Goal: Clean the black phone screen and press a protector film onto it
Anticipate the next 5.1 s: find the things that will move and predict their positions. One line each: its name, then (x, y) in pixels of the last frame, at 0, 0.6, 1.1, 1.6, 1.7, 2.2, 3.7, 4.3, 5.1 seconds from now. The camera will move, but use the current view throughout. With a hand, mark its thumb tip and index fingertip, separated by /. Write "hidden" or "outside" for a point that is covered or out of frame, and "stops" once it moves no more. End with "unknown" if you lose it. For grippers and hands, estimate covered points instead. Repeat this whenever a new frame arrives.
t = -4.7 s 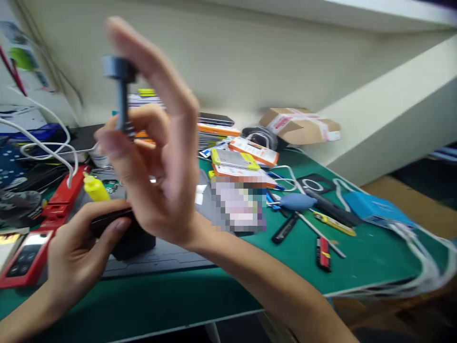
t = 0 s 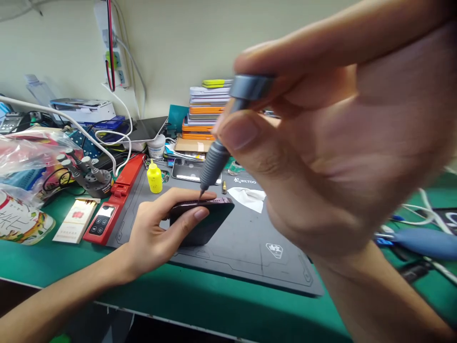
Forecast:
grey precision screwdriver: (226, 133) (336, 83) (425, 237) (405, 242) (402, 243) (386, 247) stops
black phone: (201, 219) (198, 221) (196, 229) (195, 235) stops
yellow squeeze bottle: hidden hidden hidden hidden hidden (167, 175) (164, 229) (208, 225) (144, 200)
white cleaning wipe: (248, 198) (248, 198) (248, 198) (248, 198) (248, 198) (239, 193) (244, 201) (243, 201) (259, 197)
left hand: (204, 213)/(216, 199) (205, 207)/(214, 188) unknown

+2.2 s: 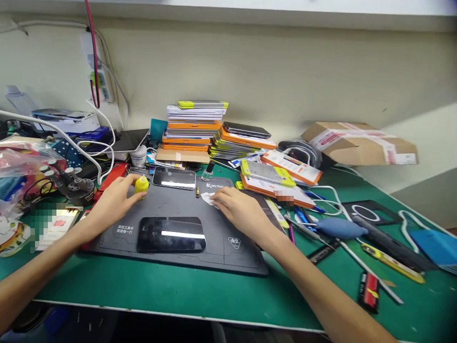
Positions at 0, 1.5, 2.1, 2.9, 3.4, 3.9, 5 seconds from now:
yellow squeeze bottle: (141, 185) (125, 232) (172, 225) (122, 207) (130, 174) (126, 174) (130, 174)
white cleaning wipe: (209, 197) (213, 204) (213, 204) (223, 200) (216, 206) (213, 208) (191, 226)
left hand: (147, 192)/(143, 183) (120, 245)/(126, 225) (172, 233)/(171, 220) (129, 214)/(123, 198) (135, 176)/(128, 168) (135, 181)/(123, 167) (147, 252)/(142, 216)
right hand: (215, 200)/(212, 202) (220, 206)/(220, 209) (219, 207)/(219, 210) (227, 196)/(228, 200) (220, 200)/(222, 206) (218, 200)/(220, 206) (195, 267)/(193, 228)

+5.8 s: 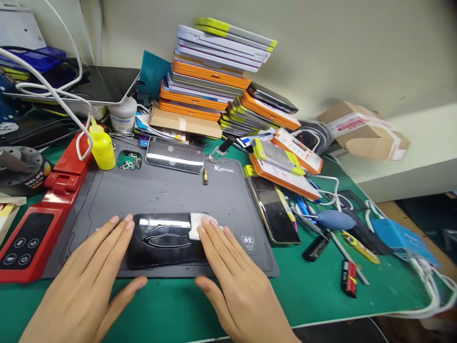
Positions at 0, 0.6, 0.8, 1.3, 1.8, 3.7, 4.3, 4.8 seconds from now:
white cleaning wipe: (200, 225) (186, 214) (188, 248) (175, 249) (158, 239) (195, 251) (200, 229) (192, 214)
left hand: (139, 278)/(134, 226) (133, 274)/(130, 227) (134, 273)/(130, 228) (131, 270)/(126, 223) (131, 272)/(122, 223) (90, 256)/(102, 222) (93, 257)/(107, 220) (93, 258)/(106, 221)
right hand: (196, 275)/(199, 229) (178, 275)/(185, 226) (181, 309)/(183, 252) (161, 307)/(169, 249) (144, 301)/(152, 242) (192, 303)/(193, 246) (206, 270)/(202, 227) (201, 263)/(196, 225)

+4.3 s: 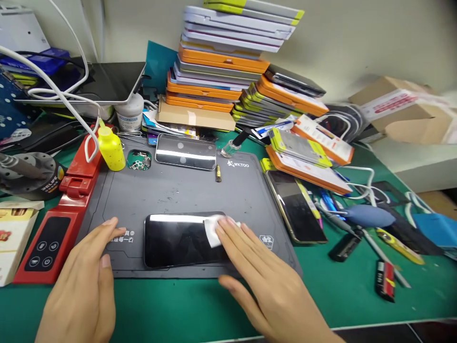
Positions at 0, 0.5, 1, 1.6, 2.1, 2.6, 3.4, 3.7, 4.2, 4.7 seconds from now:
white cleaning wipe: (215, 230) (206, 213) (202, 216) (190, 254) (168, 212) (150, 231) (150, 254) (206, 247) (221, 250) (221, 238)
left hand: (110, 259)/(120, 223) (110, 260)/(120, 224) (113, 260)/(119, 223) (113, 262)/(120, 225) (106, 264)/(120, 227) (101, 266)/(115, 229) (100, 264)/(134, 233) (107, 269)/(120, 232) (109, 266)/(121, 230) unknown
right hand: (223, 271)/(218, 228) (218, 264)/(211, 225) (203, 286)/(202, 232) (188, 312)/(185, 248) (172, 282)/(170, 231) (148, 316)/(150, 242) (151, 296)/(150, 253) (207, 305)/(204, 246) (225, 295)/(219, 240) (225, 299)/(223, 241)

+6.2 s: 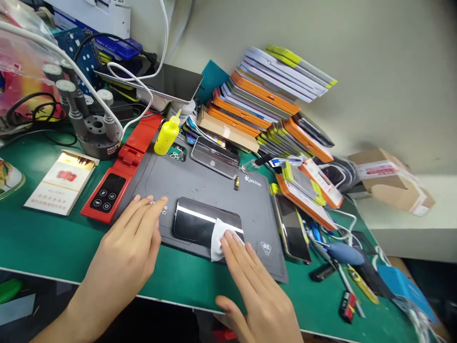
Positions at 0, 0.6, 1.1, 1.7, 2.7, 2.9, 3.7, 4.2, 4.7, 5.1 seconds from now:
black phone: (208, 226) (208, 226) (208, 226) (208, 226) (208, 226) (208, 226) (208, 226) (217, 208) (204, 206) (209, 208)
white cleaning wipe: (221, 238) (208, 202) (195, 238) (191, 193) (196, 201) (217, 239) (329, 278) (283, 198) (283, 206) (283, 205)
left hand: (154, 222)/(168, 202) (149, 224)/(167, 201) (149, 221)/(169, 198) (153, 219)/(169, 196) (154, 215)/(176, 190) (155, 216)/(176, 193) (193, 241)/(199, 185) (193, 210)/(233, 189) (188, 214)/(210, 180) (200, 217)/(208, 180)
right hand: (213, 270)/(221, 226) (198, 251)/(211, 210) (179, 284)/(191, 232) (176, 241)/(190, 203) (183, 242)/(193, 210) (206, 255)/(213, 222) (319, 257)/(302, 242) (291, 189)/(277, 196) (296, 190)/(278, 195) (294, 196)/(276, 197)

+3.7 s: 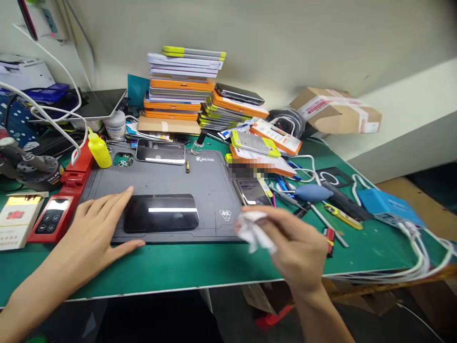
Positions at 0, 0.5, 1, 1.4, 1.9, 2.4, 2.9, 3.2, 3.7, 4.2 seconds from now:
black phone: (161, 213) (160, 203) (160, 204) (161, 202) (160, 201) (155, 206) (149, 210) stops
white cleaning wipe: (254, 232) (217, 175) (216, 182) (215, 182) (194, 197) (189, 203) (188, 207) (181, 193) (173, 196) (167, 197)
left hand: (141, 239)/(134, 190) (137, 212)/(147, 185) (142, 217)/(146, 182) (145, 216)/(142, 183) (145, 217)/(141, 182) (146, 211)/(140, 181) (136, 187)/(137, 179) (136, 184)/(136, 177) (114, 172)/(116, 189) (115, 169)/(117, 184)
right hand: (244, 216)/(230, 208) (216, 166)/(215, 175) (215, 166)/(215, 174) (218, 171)/(211, 176) (196, 235)/(185, 207) (187, 241)/(176, 203) (180, 237)/(171, 205) (176, 218)/(167, 191) (171, 223)/(165, 192) (164, 226)/(158, 194)

